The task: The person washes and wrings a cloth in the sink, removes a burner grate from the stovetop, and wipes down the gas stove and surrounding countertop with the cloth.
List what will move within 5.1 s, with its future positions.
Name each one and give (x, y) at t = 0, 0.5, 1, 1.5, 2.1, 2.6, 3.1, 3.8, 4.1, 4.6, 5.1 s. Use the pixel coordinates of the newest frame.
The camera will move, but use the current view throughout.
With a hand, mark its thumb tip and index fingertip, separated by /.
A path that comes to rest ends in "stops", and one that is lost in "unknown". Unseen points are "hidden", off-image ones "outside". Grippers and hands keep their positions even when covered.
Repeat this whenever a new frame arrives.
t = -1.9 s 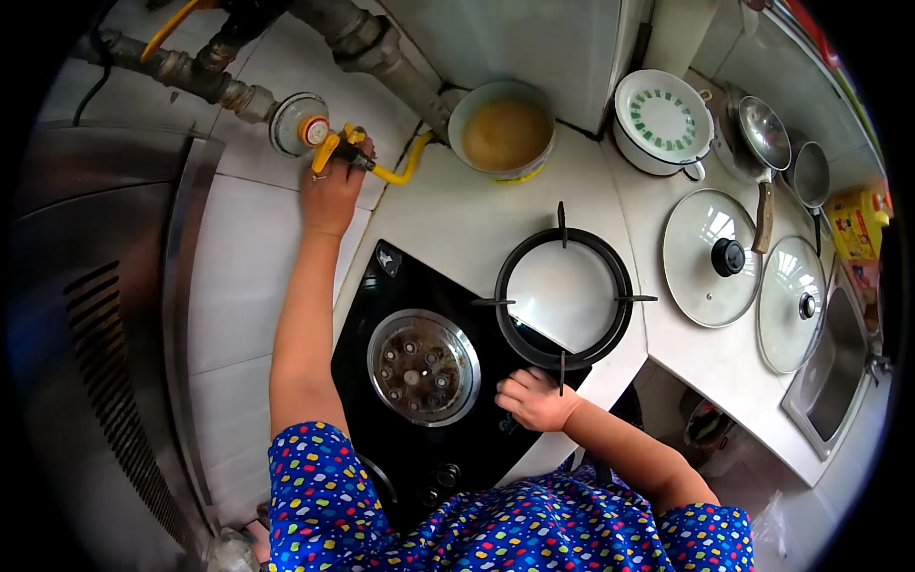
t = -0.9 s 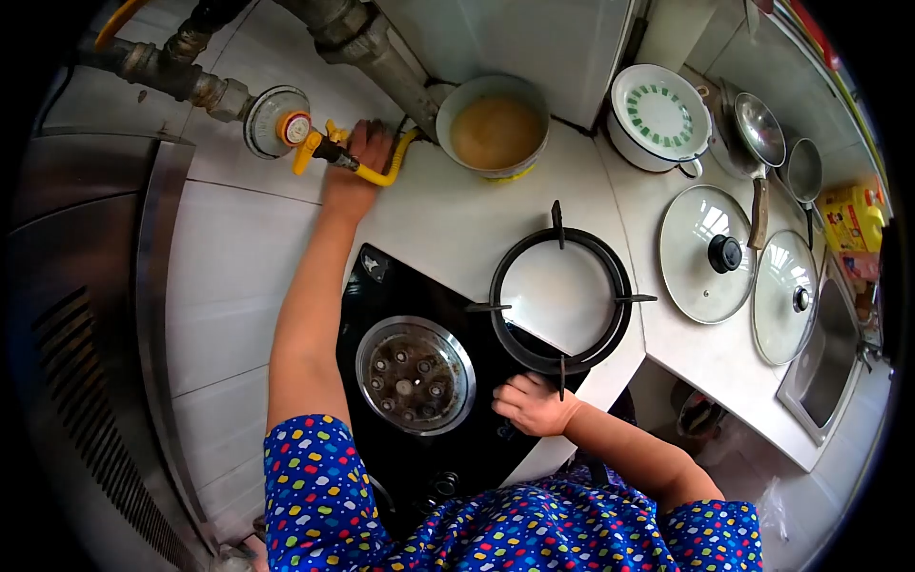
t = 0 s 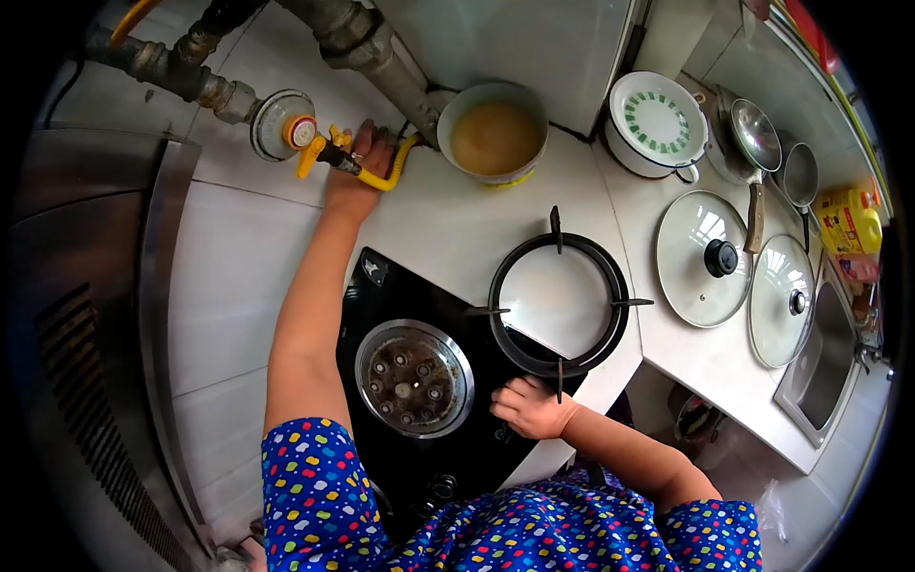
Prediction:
grey cleaning cloth: (382, 137) (375, 130) (368, 122) (362, 115) hidden hidden hidden hidden (361, 124) (358, 116) hidden
left hand: (374, 164)/(384, 145) (376, 197)/(381, 180) (397, 173)/(404, 139) (399, 138)/(402, 109) (380, 78)/(377, 52) (405, 124)/(406, 102) (402, 90)/(396, 60) (390, 123)/(386, 102) (386, 147)/(379, 138) (384, 151)/(373, 135) (405, 161)/(404, 150)

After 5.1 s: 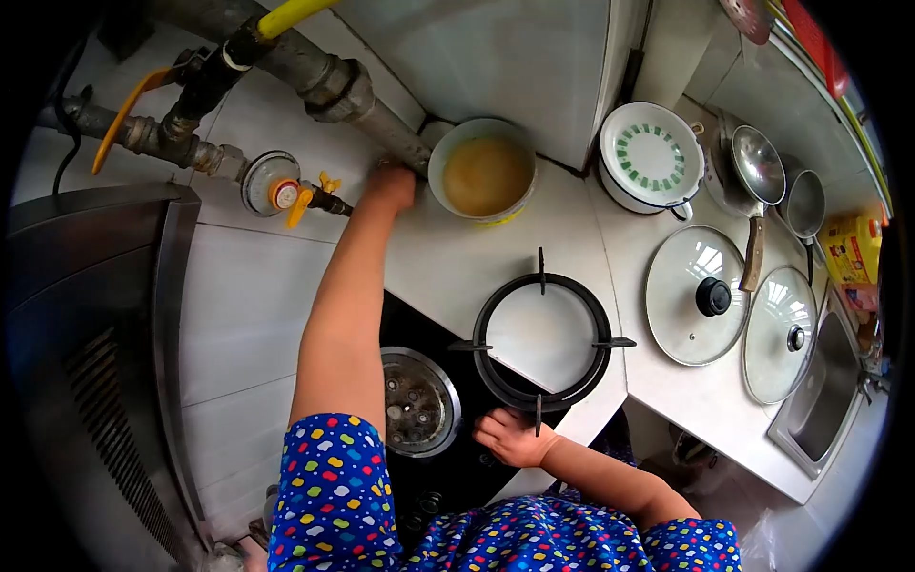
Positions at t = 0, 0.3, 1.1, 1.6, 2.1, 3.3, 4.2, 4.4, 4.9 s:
grey cleaning cloth: hidden hidden (376, 226) (382, 217) (406, 233) (432, 222) (421, 195) (431, 211) (402, 228)
left hand: (402, 194)/(402, 182) (407, 193)/(405, 182) (410, 278)/(406, 244) (404, 225)/(388, 195) (415, 261)/(410, 233) (438, 236)/(431, 208) (435, 207)/(430, 190) (435, 221)/(434, 205) (432, 215)/(422, 206)

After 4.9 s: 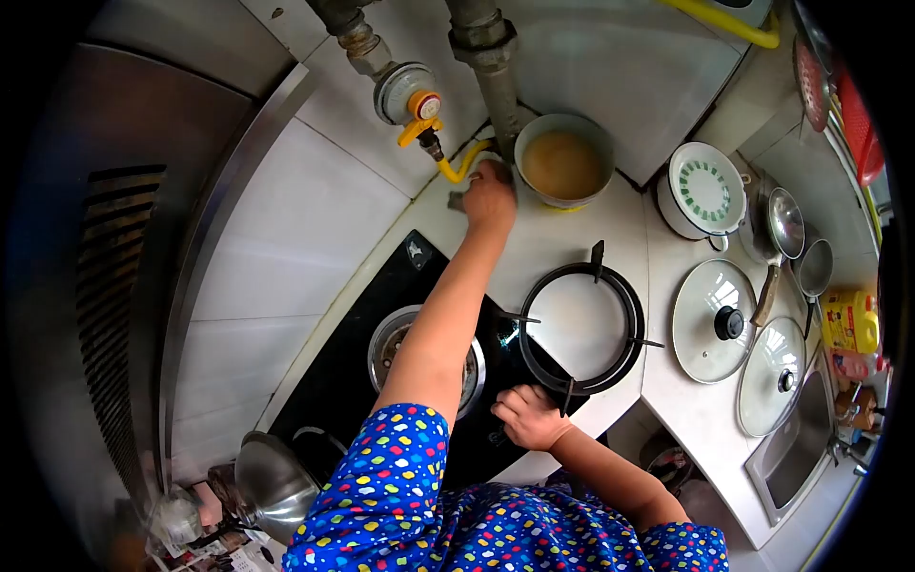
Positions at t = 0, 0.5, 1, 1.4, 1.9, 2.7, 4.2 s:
grey cleaning cloth: (469, 192) (400, 166) (412, 216) (451, 238) (483, 262) (446, 236) (445, 306)
left hand: (497, 189)/(488, 178) (407, 192)/(422, 172) (411, 230)/(421, 219) (433, 244)/(450, 222) (473, 268)/(493, 256) (448, 244)/(465, 232) (464, 309)/(472, 304)

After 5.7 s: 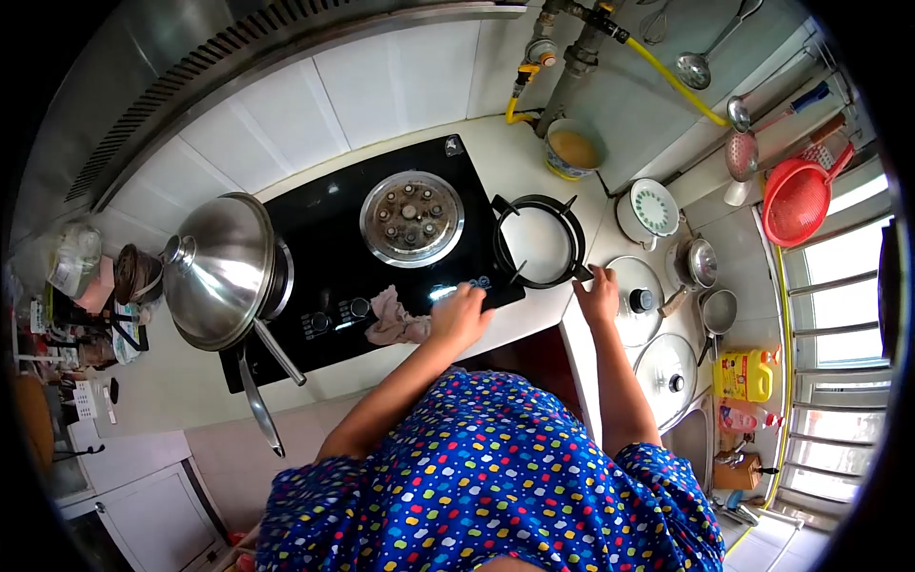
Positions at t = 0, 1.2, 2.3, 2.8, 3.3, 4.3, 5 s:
grey cleaning cloth: (393, 320) (393, 320) (399, 321) (408, 300) (449, 286) (485, 249) (328, 355)
black round burner grate: (539, 242) (408, 216) stops
left hand: (488, 313)/(477, 299) (384, 251)/(376, 254) (396, 297)/(372, 273) (436, 321)/(416, 288) (476, 304)/(452, 272) (500, 267)/(485, 237) (350, 356)/(328, 347)
right hand: (582, 277)/(594, 263) (464, 221)/(463, 214) (465, 235)/(464, 225) (475, 260)/(472, 230) (556, 346)/(553, 329) (571, 338)/(564, 324) (567, 334)/(561, 318)

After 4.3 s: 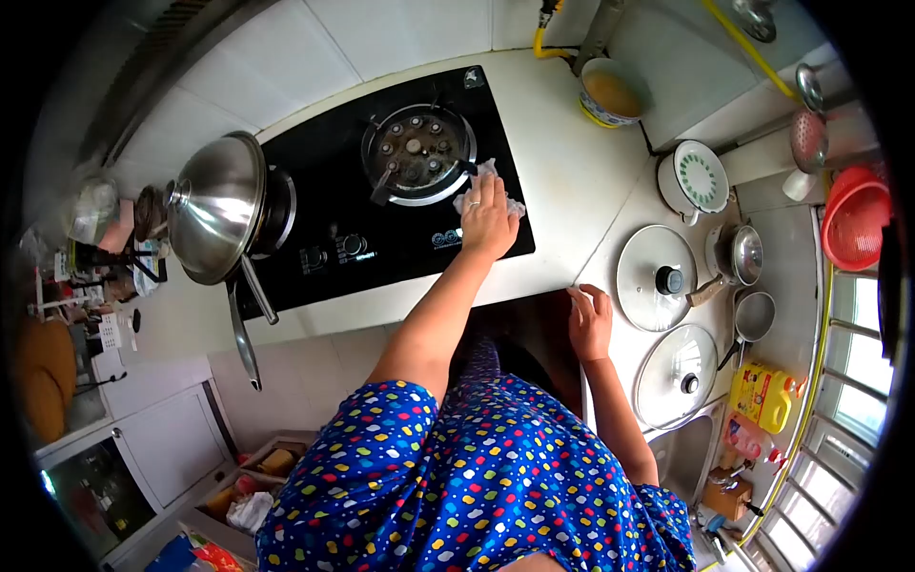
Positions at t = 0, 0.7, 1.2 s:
grey cleaning cloth: (489, 193) (321, 292) (435, 267)
left hand: (511, 215)/(496, 180) (343, 294)/(323, 283) (464, 287)/(449, 256)

